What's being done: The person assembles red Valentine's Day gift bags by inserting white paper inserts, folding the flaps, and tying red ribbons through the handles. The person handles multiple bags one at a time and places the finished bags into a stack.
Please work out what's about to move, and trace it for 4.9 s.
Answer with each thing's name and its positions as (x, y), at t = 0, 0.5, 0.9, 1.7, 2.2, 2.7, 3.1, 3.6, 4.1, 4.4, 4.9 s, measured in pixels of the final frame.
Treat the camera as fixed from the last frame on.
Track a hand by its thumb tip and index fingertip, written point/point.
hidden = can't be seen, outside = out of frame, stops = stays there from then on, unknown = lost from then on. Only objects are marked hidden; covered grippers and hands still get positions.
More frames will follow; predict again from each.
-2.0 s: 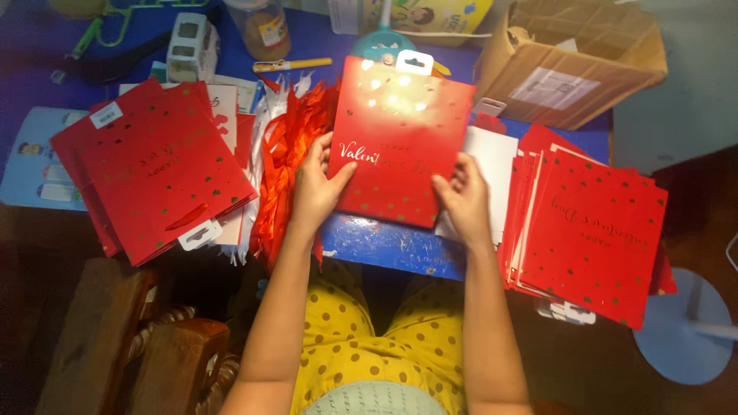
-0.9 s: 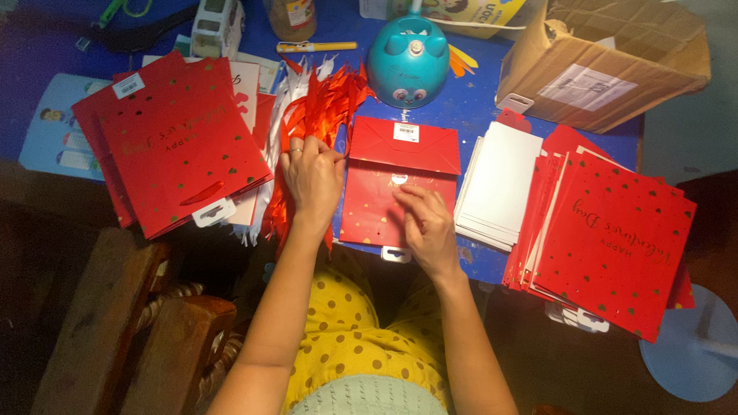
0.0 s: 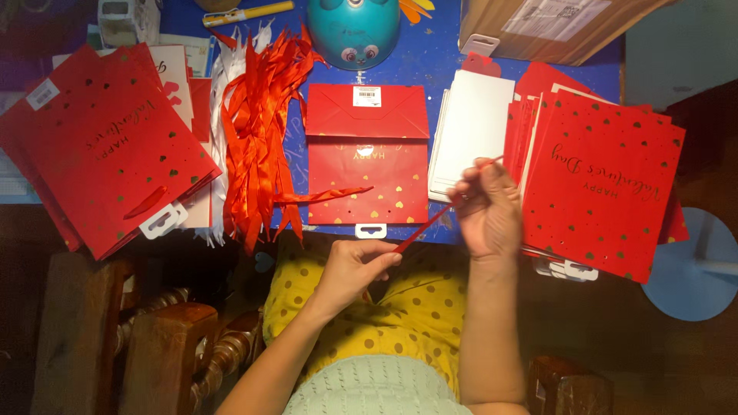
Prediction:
red Valentine's Day gift bag: (368, 154) (368, 154) (365, 153) (365, 153) (369, 151) (385, 154) (371, 151) (371, 150) (368, 152) stops
red satin ribbon: (424, 227) (433, 254) (367, 253) (369, 238) (363, 197) (365, 157) (391, 177) (393, 188) stops
left hand: (396, 256)/(401, 251) (342, 225)/(344, 208) (358, 202)/(356, 198) (361, 209)/(362, 195) (353, 181)/(357, 182) (338, 113)/(344, 113) (403, 172)/(408, 168) (412, 188)/(408, 183) (381, 219)/(387, 167) (370, 212)/(379, 175) (383, 203)/(388, 173)
right hand: (492, 169)/(485, 165) (464, 192)/(457, 192) (386, 223)/(386, 220) (374, 217)/(381, 215) (398, 212)/(396, 199) (420, 212)/(423, 189) (422, 207)/(423, 187) (421, 202)/(421, 189) (421, 202)/(421, 195) (420, 201)/(419, 195) (422, 203)/(422, 203)

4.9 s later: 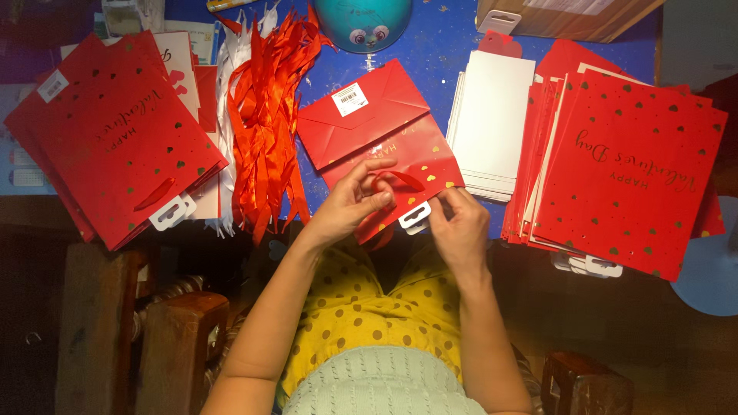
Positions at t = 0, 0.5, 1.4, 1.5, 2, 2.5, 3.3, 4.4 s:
red Valentine's Day gift bag: (379, 145) (380, 145) (382, 145) (382, 144) (383, 142) (371, 160) (351, 229) (397, 165)
red satin ribbon: (400, 180) (407, 195) (412, 197) (413, 196) (416, 181) (375, 155) (393, 186) (507, 198)
left hand: (392, 195)/(397, 163) (389, 182)/(401, 167) (407, 226)/(402, 180) (404, 220)/(401, 181) (394, 204)/(393, 195) (329, 193)/(345, 168) (329, 175)/(336, 172) (291, 154)/(280, 133)
right hand: (432, 196)/(433, 195) (465, 197)/(456, 201) (497, 200)/(493, 201) (496, 201)/(492, 202) (403, 216)/(402, 210) (381, 221)/(386, 214) (446, 236)/(450, 206) (434, 215)/(428, 206)

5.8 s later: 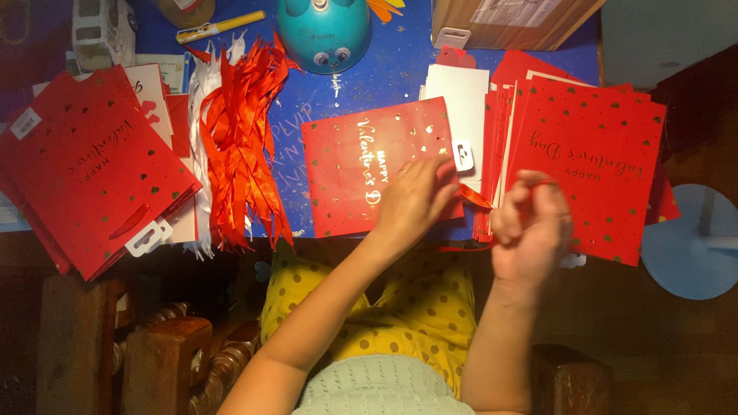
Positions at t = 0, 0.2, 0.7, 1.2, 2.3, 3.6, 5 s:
red Valentine's Day gift bag: (381, 167) (377, 168) (365, 164) (362, 162) stops
red satin ribbon: (525, 210) (490, 214) (415, 213) (414, 195) (366, 168) (372, 173) (395, 172)
left hand: (456, 191)/(444, 158) (456, 195)/(445, 145) (404, 201)/(404, 180) (407, 195)/(409, 179) (310, 150)/(312, 148) (353, 112)/(369, 100) (408, 129)/(400, 122)
right hand: (550, 186)/(526, 178) (508, 188)/(497, 171) (425, 188)/(426, 185) (422, 187)/(424, 184) (420, 185)/(425, 159) (414, 198)/(405, 184) (413, 149)/(419, 138)

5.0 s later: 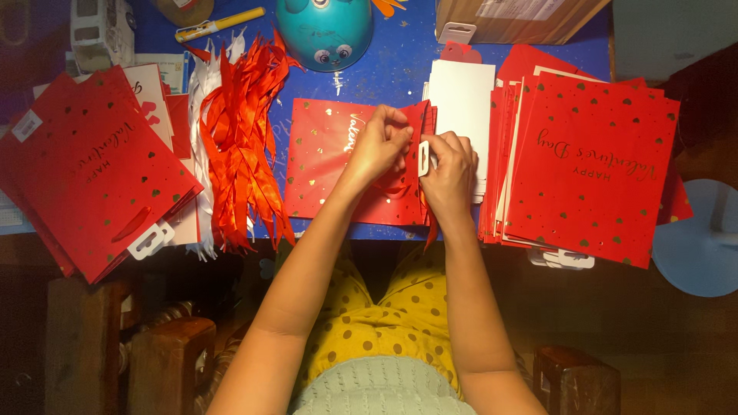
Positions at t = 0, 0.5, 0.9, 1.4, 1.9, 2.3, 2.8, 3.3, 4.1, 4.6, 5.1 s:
red Valentine's Day gift bag: (360, 161) (359, 163) (360, 167) (357, 160) (360, 156) (353, 157) (362, 166) (355, 166) (362, 166) (368, 166) (374, 165)
red satin ribbon: (398, 173) (398, 163) (442, 148) (407, 216) (392, 179) (364, 177) (370, 190) (357, 180) (369, 180) (370, 180) (385, 176)
left hand: (411, 129)/(403, 121) (398, 139)/(398, 140) (427, 195)/(405, 157) (394, 195)/(390, 192) (375, 210)/(378, 196) (336, 199)/(345, 188) (331, 216)/(342, 203) (316, 200)/(329, 182) (325, 198)/(331, 188) (330, 197)/(337, 189) (346, 204)/(351, 198)
right hand: (416, 150)/(422, 138) (456, 135)/(453, 136) (502, 141)/(495, 131) (419, 196)/(410, 198) (390, 218)/(385, 216) (404, 220)/(388, 206) (372, 208)/(374, 203) (346, 237)/(321, 215) (348, 229)/(338, 213) (374, 224)/(380, 239) (384, 236)/(408, 184)

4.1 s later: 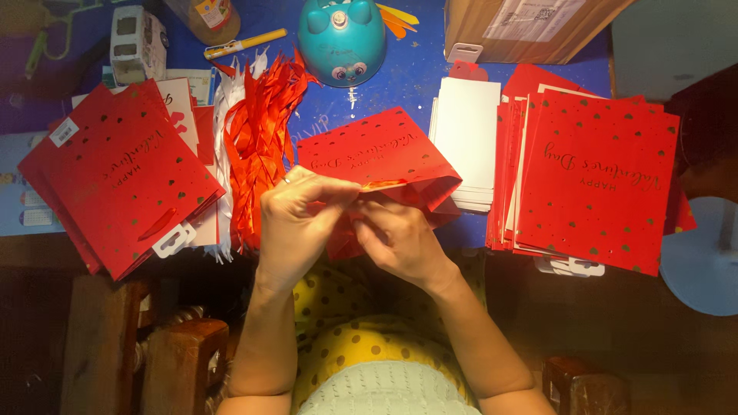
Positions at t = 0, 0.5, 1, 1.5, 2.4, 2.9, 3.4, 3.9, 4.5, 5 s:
red Valentine's Day gift bag: (376, 173) (381, 173) (388, 172) (379, 161) (370, 160) (290, 125) (112, 187) (146, 185) stops
red satin ribbon: (384, 184) (384, 184) (399, 180) (399, 202) (383, 218) (295, 229) (211, 238) (139, 245) stops
left hand: (345, 196)/(352, 186) (351, 195)/(357, 187) (366, 201)/(372, 194) (373, 219)/(379, 214) (369, 253)/(360, 202) (277, 239)/(260, 224) (132, 273)/(59, 232) (322, 228)/(299, 173) (538, 234)/(560, 195) (599, 238)/(611, 222)
right hand: (364, 228)/(356, 213) (389, 225)/(394, 240) (399, 234)/(421, 187) (416, 237)/(413, 232) (423, 208)/(428, 174) (334, 235)/(328, 207) (187, 219)/(181, 197) (310, 199)/(297, 182) (560, 206)/(572, 176) (627, 226)/(639, 204)

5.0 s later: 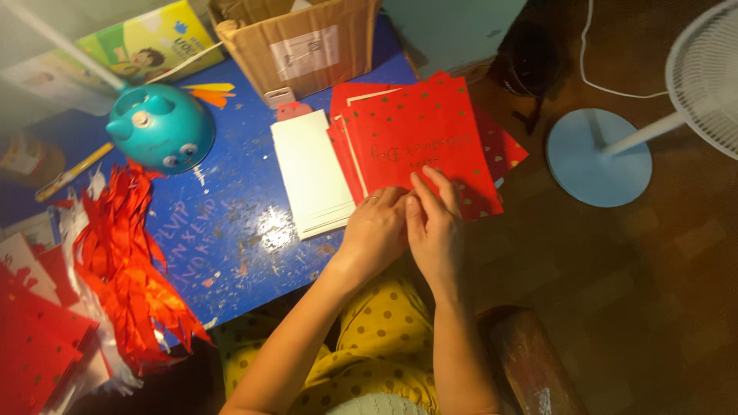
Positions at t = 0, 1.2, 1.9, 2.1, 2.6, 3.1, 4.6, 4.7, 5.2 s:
red Valentine's Day gift bag: (424, 150) (411, 139) (286, 206) (268, 217) (240, 207) (188, 199) (210, 253) stops
left hand: (410, 215)/(413, 198) (386, 231)/(393, 208) (234, 318)/(230, 304) (224, 320)/(214, 292) (188, 252)/(188, 242) (111, 254)/(109, 237) (226, 242)/(197, 214) (249, 255)/(220, 226) (280, 215)/(257, 193)
right hand: (413, 200)/(415, 178) (405, 209)/(404, 199) (290, 251)/(290, 235) (255, 269)/(249, 249) (197, 251)/(186, 235) (187, 239)/(163, 206) (228, 204)/(227, 174) (231, 211)/(230, 175) (277, 182)/(286, 149)

